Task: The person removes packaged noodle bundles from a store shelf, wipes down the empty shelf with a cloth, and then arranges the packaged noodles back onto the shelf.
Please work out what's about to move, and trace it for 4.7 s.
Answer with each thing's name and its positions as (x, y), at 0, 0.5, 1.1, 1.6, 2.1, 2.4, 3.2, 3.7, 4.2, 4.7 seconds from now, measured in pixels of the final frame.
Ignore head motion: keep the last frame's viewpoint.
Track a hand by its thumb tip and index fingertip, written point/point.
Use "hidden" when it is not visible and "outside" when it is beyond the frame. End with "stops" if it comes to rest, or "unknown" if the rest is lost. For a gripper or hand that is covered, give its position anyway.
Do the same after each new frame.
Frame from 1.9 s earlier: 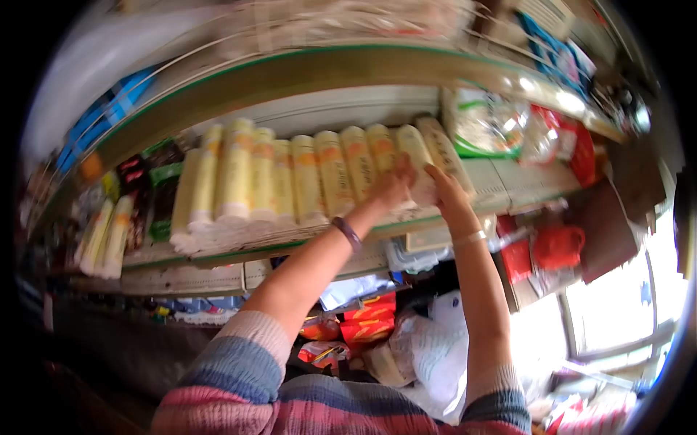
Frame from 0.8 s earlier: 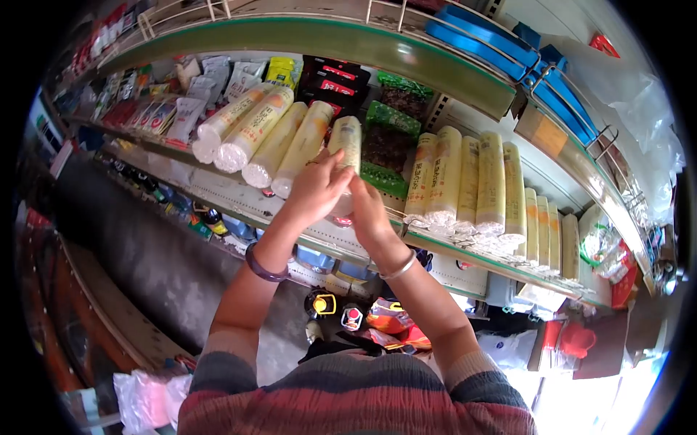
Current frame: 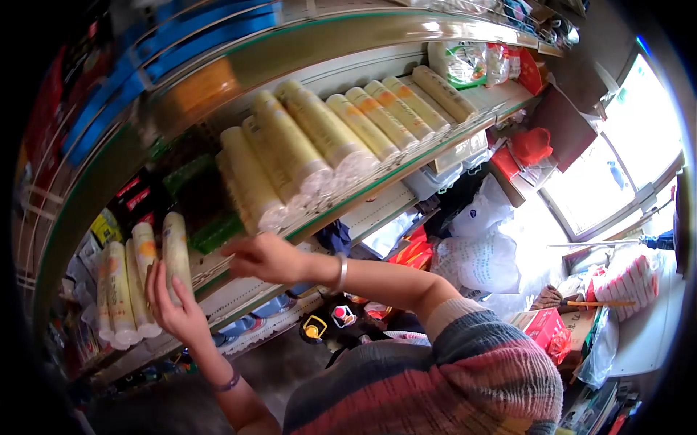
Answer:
yellow noodle bundle: (416, 105) (416, 101) (408, 99) (419, 104) (181, 228) (153, 253) (148, 262) hidden hidden hidden
yellow noodle bundle: (399, 111) (399, 111) (399, 111) (399, 111) (399, 111) (399, 111) (399, 111) (402, 110) (383, 109) (389, 101)
left hand: (171, 278)/(161, 264) (452, 137)/(445, 123) (451, 105)/(446, 108) (462, 159)/(463, 125) (200, 316)/(168, 295) (137, 315)/(118, 300) (153, 317)/(130, 316) (396, 153)/(392, 129) (413, 119)/(402, 118) (421, 116)/(409, 103)
right hand: (234, 263)/(227, 252) (445, 104)/(448, 94) (431, 108)/(430, 110) (476, 130)/(454, 111) (189, 266)/(182, 265) (136, 278)/(143, 278) (182, 299)/(171, 281) (412, 117)/(413, 106) (409, 137)/(410, 113) (417, 97)/(408, 107)

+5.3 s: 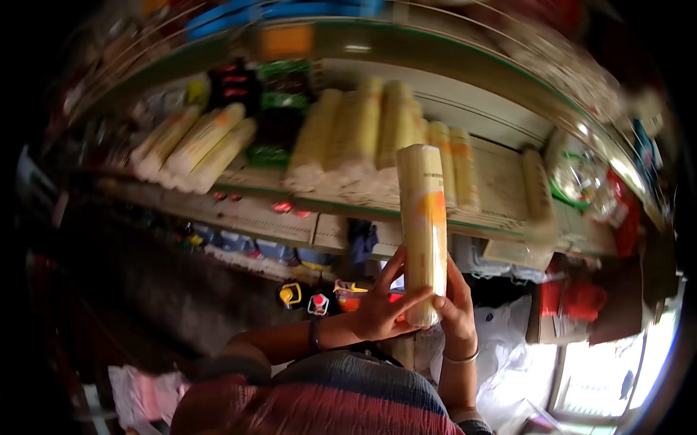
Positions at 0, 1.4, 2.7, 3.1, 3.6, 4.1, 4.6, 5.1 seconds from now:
yellow noodle bundle: (423, 234) (240, 156) (250, 155) stops
yellow noodle bundle: (464, 169) (464, 169) (470, 160) (484, 169) (262, 140) (226, 137) (228, 139) (246, 142)
left hand: (425, 324)/(433, 290) (226, 198)/(216, 177) (484, 186)/(477, 174) (485, 245)/(502, 213) (238, 200)/(231, 168) (199, 179)/(192, 157) (204, 182)/(192, 159) (433, 221)/(443, 202)
right hand: (437, 301)/(434, 248) (247, 198)/(257, 188) (476, 172)/(471, 172) (508, 207)/(496, 183) (257, 157)/(271, 144) (209, 162)/(229, 138) (263, 180)/(258, 158) (447, 181)/(457, 179)

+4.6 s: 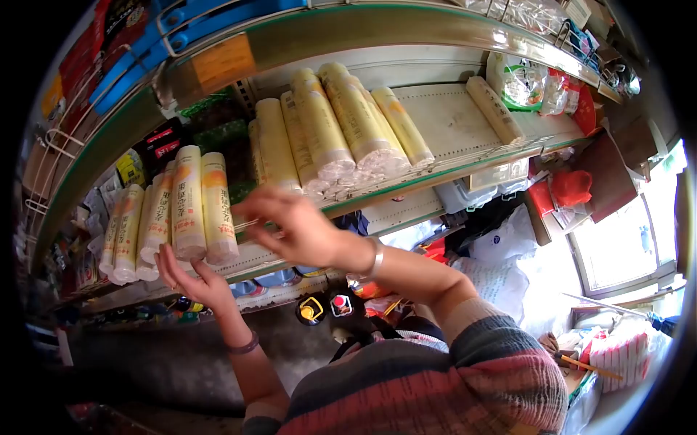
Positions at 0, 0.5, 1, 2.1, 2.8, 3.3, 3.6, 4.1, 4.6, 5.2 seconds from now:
yellow noodle bundle: (188, 202) (207, 200) stops
yellow noodle bundle: (403, 127) (402, 125) (406, 120) (173, 196) (176, 197) (185, 197) stops
brown paper noodle bundle: (494, 111) (494, 111) (494, 111) (494, 111) (494, 111) (494, 111) (494, 111) (494, 111) (492, 111) (479, 111)
left hand: (189, 261)/(166, 244) (430, 185)/(432, 163) (446, 164)/(442, 146) (166, 258)/(139, 239) (166, 253)/(150, 232) (184, 258)/(171, 238) (245, 279)/(241, 261) (440, 237)/(447, 220) (508, 124)/(497, 121) (495, 113)/(491, 121)
right hand: (256, 229)/(240, 210) (417, 140)/(422, 133) (408, 132)/(411, 125) (165, 208)/(181, 190) (182, 242)/(176, 214) (206, 265)/(195, 242) (312, 305)/(301, 294) (485, 230)/(483, 221) (516, 124)/(517, 121) (504, 111)/(501, 123)

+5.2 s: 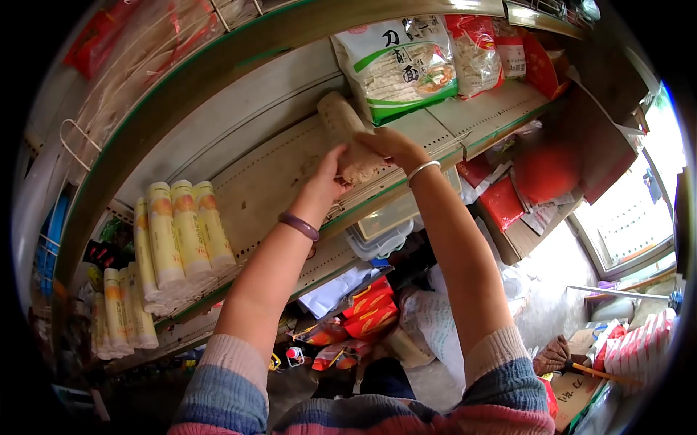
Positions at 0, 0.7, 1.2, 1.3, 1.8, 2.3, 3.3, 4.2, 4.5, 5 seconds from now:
brown paper noodle bundle: (350, 137) (292, 246) (160, 343) (142, 341) (127, 314) (127, 320) hidden hidden hidden (126, 320)
left hand: (343, 143)/(350, 152) (251, 331)/(270, 282) (145, 408)/(149, 379) (129, 396)/(134, 376) (114, 347)/(121, 336) (118, 360)/(111, 343) outside outside outside outside
right hand: (354, 134)/(367, 148) (283, 326)/(303, 264) (162, 410)/(152, 365) (146, 395)/(134, 358) (124, 347)/(118, 328) (139, 363)/(128, 349) outside outside outside outside

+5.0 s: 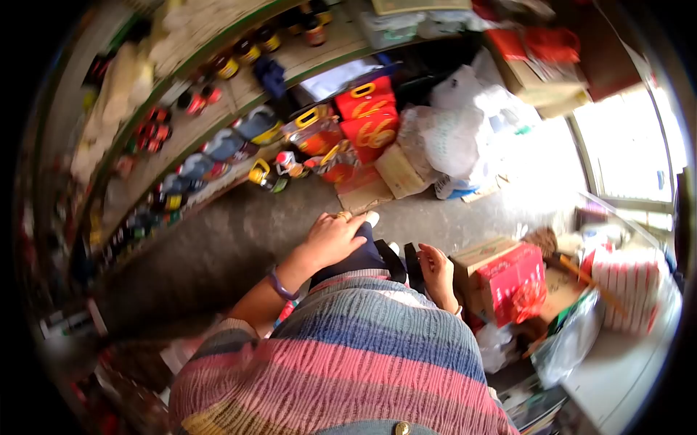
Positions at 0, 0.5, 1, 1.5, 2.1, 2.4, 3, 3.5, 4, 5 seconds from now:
dark blue cloth: (269, 76) (269, 76) (269, 76) (277, 77) (294, 97) (270, 82) (284, 64) (304, 67) outside outside
left hand: (363, 240)/(363, 218) (343, 260)/(335, 237) (279, 150)/(272, 136) (278, 85)/(274, 71) (265, 112)/(265, 106) (255, 91)/(268, 93) (263, 59)/(271, 41) (289, 62)/(298, 50) outside outside
right hand: (422, 254)/(421, 247) (416, 259)/(412, 252) (382, 213)/(379, 207) (330, 174)/(333, 171) (294, 95)/(308, 87) (267, 98)/(271, 82) (312, 60)/(314, 53) (299, 76)/(313, 64) outside outside

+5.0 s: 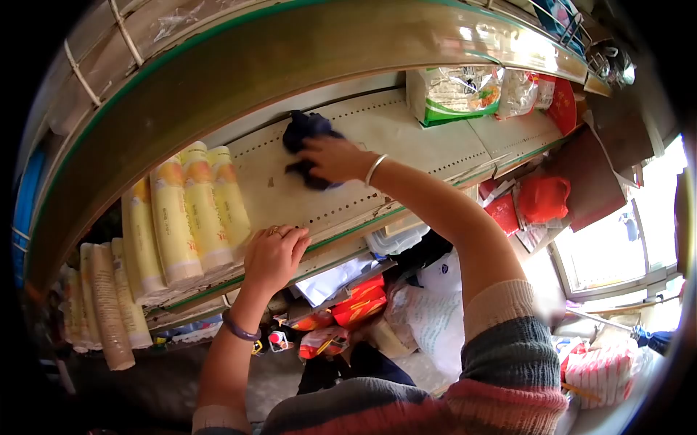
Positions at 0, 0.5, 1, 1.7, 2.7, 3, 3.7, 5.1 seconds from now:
dark blue cloth: (311, 147) (307, 135) (249, 144) (329, 121) (489, 155) (429, 158) (445, 143) (455, 202)
left hand: (306, 239)/(305, 232) (305, 243)/(299, 238) (305, 243)/(299, 240) (306, 242)/(299, 242) (307, 244)/(302, 245) (305, 243)/(300, 245) (307, 242)/(298, 245) (347, 281)/(342, 273)
right hand: (312, 173)/(304, 153) (299, 142)/(296, 130) (248, 154)/(234, 143) (333, 124)/(329, 115) (485, 148)/(486, 146) (434, 167)/(426, 143) (462, 151)/(452, 145) (457, 203)/(470, 191)

